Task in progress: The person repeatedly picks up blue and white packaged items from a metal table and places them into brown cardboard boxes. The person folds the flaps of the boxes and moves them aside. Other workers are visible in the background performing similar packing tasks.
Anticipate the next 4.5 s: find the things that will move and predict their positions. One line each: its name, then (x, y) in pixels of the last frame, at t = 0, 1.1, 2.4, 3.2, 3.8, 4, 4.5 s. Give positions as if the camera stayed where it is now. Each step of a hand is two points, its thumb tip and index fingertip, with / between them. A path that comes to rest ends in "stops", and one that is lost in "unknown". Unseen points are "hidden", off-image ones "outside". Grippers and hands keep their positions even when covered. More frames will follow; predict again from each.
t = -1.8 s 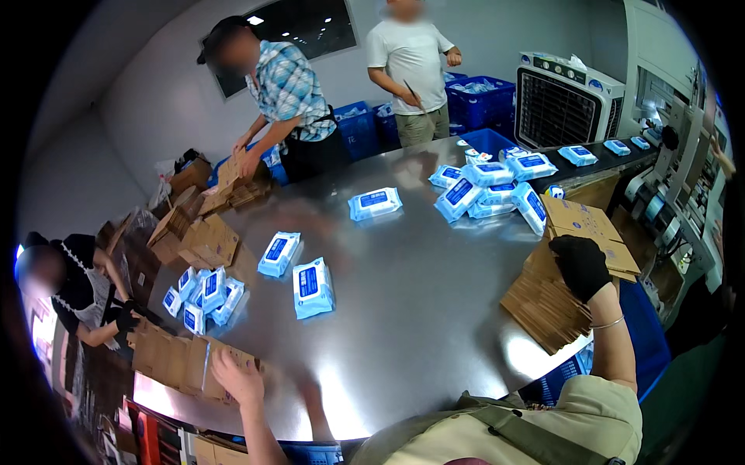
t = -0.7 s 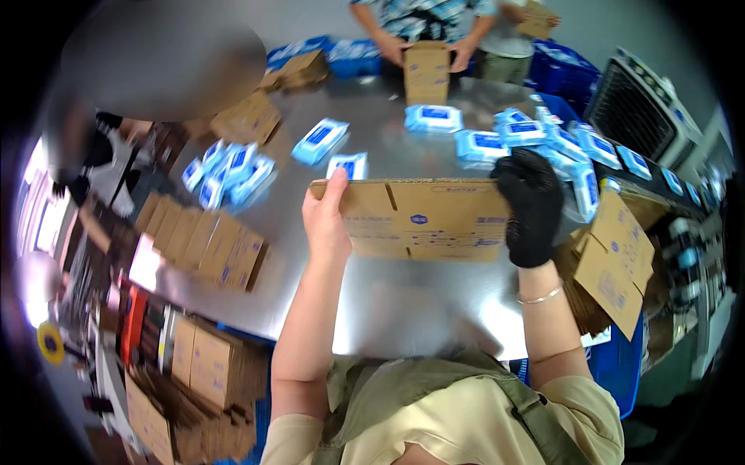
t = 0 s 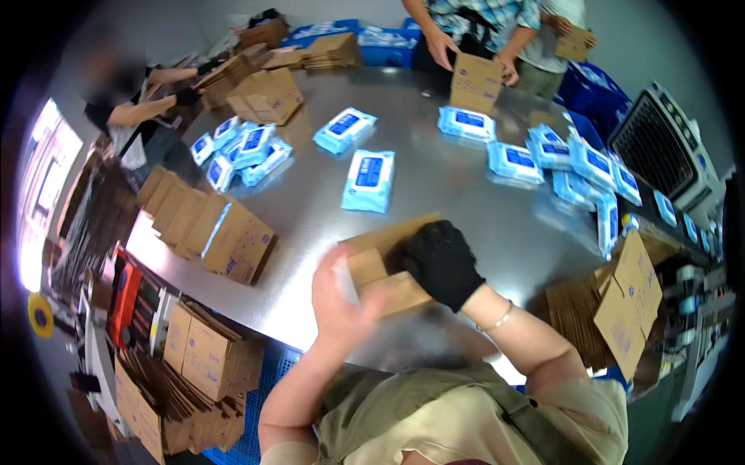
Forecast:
brown cardboard box: (390, 265) (349, 320) (365, 291) (379, 304) (256, 272) (249, 252) (252, 254)
brown cardboard box: (629, 300) (629, 300) (629, 300) (629, 300) (629, 300) (651, 291) (652, 297)
blue and white wipes pack: (514, 163) (502, 163) (404, 211) (365, 290) hidden hidden hidden
blue and white wipes pack: (369, 180) (369, 180) (412, 225) (359, 312) hidden hidden hidden
left hand: (379, 289)/(348, 251) (310, 294)/(309, 282) (329, 270)/(319, 269) (334, 295)/(336, 277) (253, 269)/(234, 262) (239, 237)/(216, 216) (353, 236)/(348, 207)
right hand: (410, 256)/(412, 247) (513, 181)/(507, 146) (420, 238)/(413, 183) (393, 306)/(371, 255) (587, 311)/(613, 265) (599, 354)/(630, 310) (615, 365)/(635, 330)

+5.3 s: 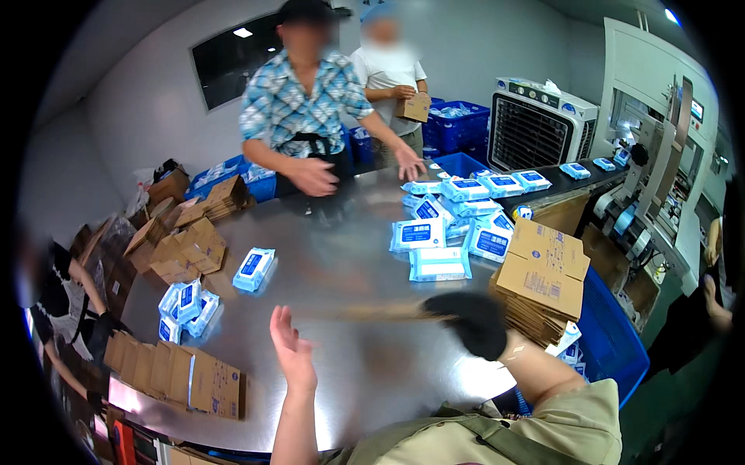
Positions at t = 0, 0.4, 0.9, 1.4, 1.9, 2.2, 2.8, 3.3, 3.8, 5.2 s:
brown cardboard box: (384, 312) (316, 350) (319, 359) (317, 365) (308, 410) (304, 412) (308, 415) (301, 398) (312, 388) (209, 392)
blue and white wipes pack: (440, 264) (440, 264) (440, 264) (440, 264) (374, 324) (365, 298) (365, 298) (360, 289) (325, 288) hidden
blue and white wipes pack: hidden hidden hidden (445, 227) (445, 227) (445, 227) (383, 298) (362, 286) (311, 286) hidden
left hand: (303, 332)/(283, 317) (276, 361)/(262, 351) (295, 379)/(263, 365) (314, 400)/(322, 390) (269, 402)/(270, 393) (265, 401)/(269, 393) (266, 403)/(266, 397) (271, 392)/(272, 385) (283, 384)/(277, 377) (209, 374)/(186, 358)
right hand: (451, 321)/(438, 306) (346, 318)/(342, 315) (329, 350)/(327, 347) (341, 355)/(330, 338) (385, 337)/(351, 312) (413, 275)/(396, 245) (406, 301)/(388, 278) (367, 308)/(357, 286) (327, 310)/(321, 255) (537, 279)/(535, 252)

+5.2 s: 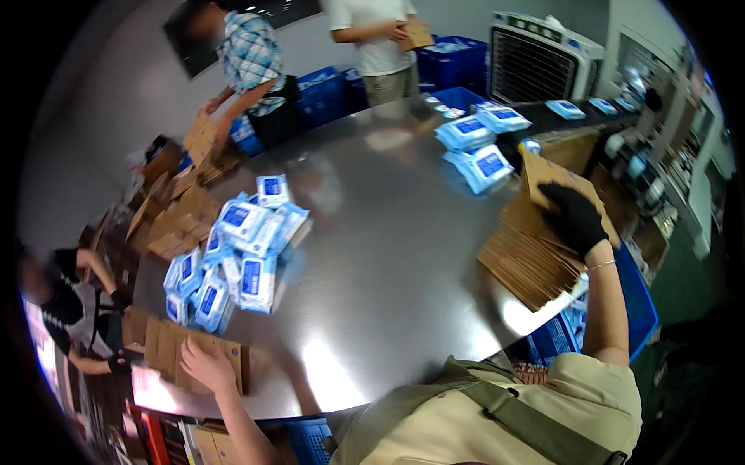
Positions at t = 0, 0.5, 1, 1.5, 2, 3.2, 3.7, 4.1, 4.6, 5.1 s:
brown cardboard box: (565, 198) (336, 306) (329, 312) (322, 303) (306, 359) (319, 353) (322, 340) (315, 347) (303, 370) (308, 344)
blue and white wipes pack: hidden hidden hidden (420, 148) (420, 148) (359, 209) (343, 249) (340, 235) (342, 314) (369, 259)
blue and white wipes pack: hidden hidden hidden hidden hidden (365, 278) (365, 278) (365, 278) (397, 308) (418, 239)
left hand: (215, 348)/(190, 337) (271, 313)/(265, 300) (320, 327)/(277, 309) (314, 338)/(316, 324) (275, 357)/(276, 351) (278, 352)/(275, 350) (282, 345)/(281, 344) (274, 351)/(273, 349) (267, 362)/(264, 357) (273, 361)/(270, 357)
right hand: (548, 221)/(544, 190) (370, 269)/(369, 266) (342, 308)/(353, 298) (350, 269)/(349, 240) (357, 211)/(350, 209) (341, 194)/(356, 173) (346, 229)/(347, 232) (345, 231)/(344, 228) (361, 299)/(314, 296) (372, 268)/(357, 236)

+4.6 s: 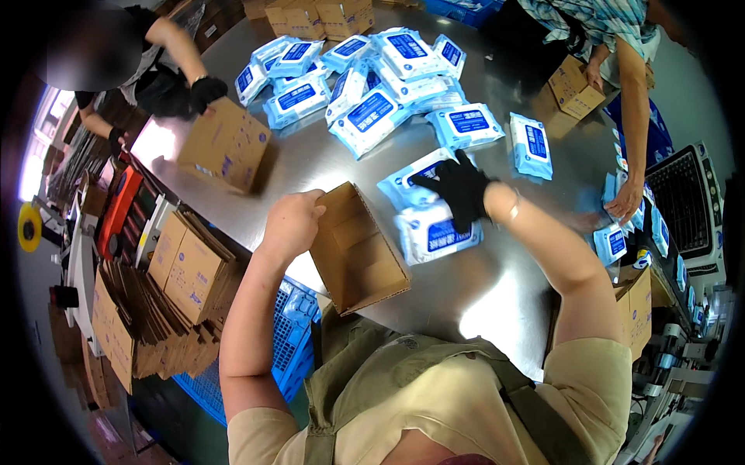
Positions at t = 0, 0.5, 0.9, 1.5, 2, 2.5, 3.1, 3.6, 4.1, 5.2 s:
brown cardboard box: (355, 250) (383, 234) (372, 262) (247, 184) (185, 79) stops
brown cardboard box: (634, 312) (634, 312) (634, 312) (639, 314) (632, 251) (425, 237) (428, 231) (347, 269) (341, 272) (382, 242)
blue and white wipes pack: (439, 228) (509, 206) (366, 241) hidden hidden hidden hidden hidden hidden hidden
blue and white wipes pack: (440, 241) (513, 211) (379, 233) hidden hidden hidden hidden hidden hidden hidden
blue and white wipes pack: hidden hidden hidden hidden hidden hidden (599, 193) (599, 193) (568, 172) (566, 228)
left hand: (319, 210)/(318, 202) (326, 214)/(325, 207) (333, 238)/(334, 216) (227, 179)/(218, 169) (377, 186)/(357, 135) (387, 260)/(378, 202) (408, 281)/(408, 236) (308, 243)/(308, 225) (299, 249)/(300, 241) (333, 220)/(332, 210)
right hand: (460, 227)/(418, 182) (509, 220)/(519, 179) (394, 265)/(387, 212) (601, 311)/(631, 282) (644, 317)/(662, 300) (479, 219)/(480, 194) (455, 246)/(465, 216) (351, 248)/(346, 220) (565, 194)/(576, 170) (536, 234)/(546, 219)

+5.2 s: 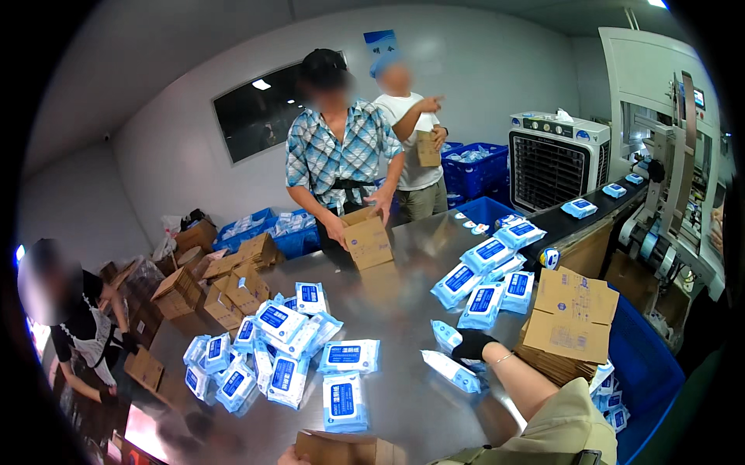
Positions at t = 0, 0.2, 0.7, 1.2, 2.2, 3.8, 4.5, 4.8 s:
brown cardboard box: (338, 450) (336, 462) (343, 457) outside outside (190, 440) stops
brown cardboard box: (573, 314) (573, 314) (573, 314) (573, 314) (573, 314) (388, 426) (386, 433) (374, 409)
blue and white wipes pack: (452, 372) (429, 408) (426, 386) (338, 436) outside hidden hidden hidden
blue and white wipes pack: (452, 341) (425, 373) (414, 367) (310, 432) (381, 461) hidden hidden hidden
left hand: (304, 455)/(301, 449) (300, 461)/(295, 453) (307, 457)/(303, 449) (315, 452)/(309, 446) (359, 460)/(359, 453) (327, 433)/(329, 425) (353, 436)/(323, 422) (378, 439)/(359, 418)
right hand: (449, 359)/(451, 341) (421, 403)/(419, 363) (426, 394)/(418, 353) (362, 441)/(335, 382) outside/(381, 451) (415, 380)/(420, 381) (397, 417)/(402, 411) (411, 392)/(411, 367)

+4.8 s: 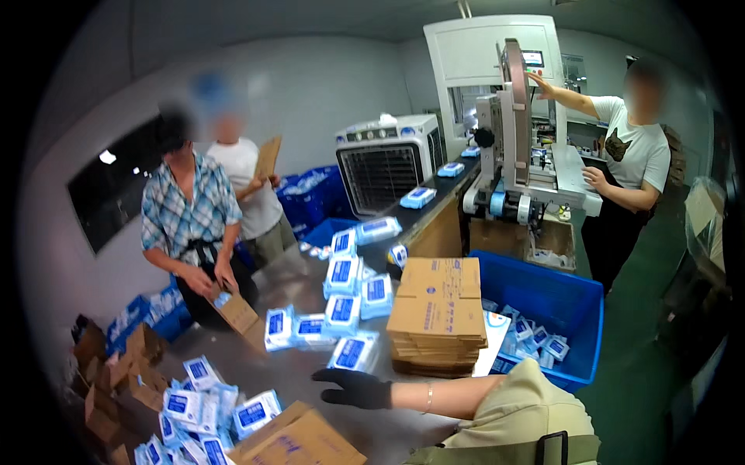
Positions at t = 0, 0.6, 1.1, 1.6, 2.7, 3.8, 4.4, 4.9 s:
brown cardboard box: (297, 442) outside outside outside outside hidden hidden hidden
brown cardboard box: (436, 298) (436, 298) (436, 298) (436, 298) (436, 298) (449, 284) (450, 285) outside
blue and white wipes pack: (256, 413) (256, 413) (256, 413) (279, 416) outside hidden hidden hidden
blue and white wipes pack: (312, 330) (312, 330) (287, 333) (275, 400) outside hidden hidden hidden
left hand: outside/(292, 455) outside outside outside outside outside outside outside
right hand: (321, 415)/(311, 392) (307, 411)/(292, 401) (304, 346)/(290, 318) (295, 420)/(275, 404) outside/(268, 456) (428, 340)/(410, 316) (435, 330)/(420, 312) (307, 415)/(303, 411)

